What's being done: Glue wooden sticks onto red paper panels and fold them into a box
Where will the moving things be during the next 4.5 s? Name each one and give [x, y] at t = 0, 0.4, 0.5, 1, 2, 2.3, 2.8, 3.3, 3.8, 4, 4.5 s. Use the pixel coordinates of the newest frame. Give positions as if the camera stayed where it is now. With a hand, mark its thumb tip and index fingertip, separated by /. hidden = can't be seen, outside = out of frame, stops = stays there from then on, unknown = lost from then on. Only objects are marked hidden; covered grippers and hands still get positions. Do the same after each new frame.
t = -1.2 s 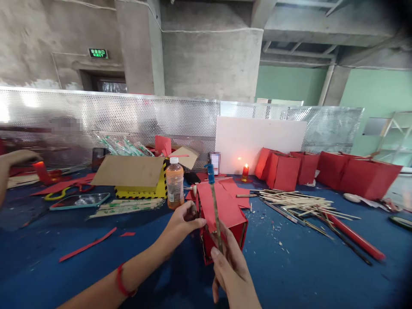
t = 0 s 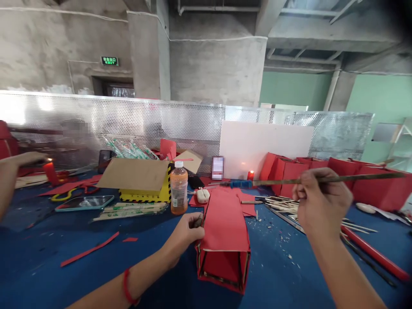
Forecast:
wooden stick with blue-wrapped tip: [303, 181] [276, 192] [273, 194] [265, 195] [276, 202] [277, 172] [270, 180] stops
left hand: [203, 234]/[195, 230] [210, 238]/[207, 238] [211, 237]/[208, 239] [210, 237]/[200, 240] [207, 234]/[194, 237] [204, 226]/[193, 230] [204, 222]/[195, 228] [205, 220]/[196, 229] stops
right hand: [304, 171]/[306, 180] [277, 183]/[277, 188] [272, 184]/[273, 190] [262, 187]/[263, 194] [279, 220]/[279, 230] [286, 165]/[276, 171] [278, 180]/[275, 180] [279, 183]/[279, 181] stops

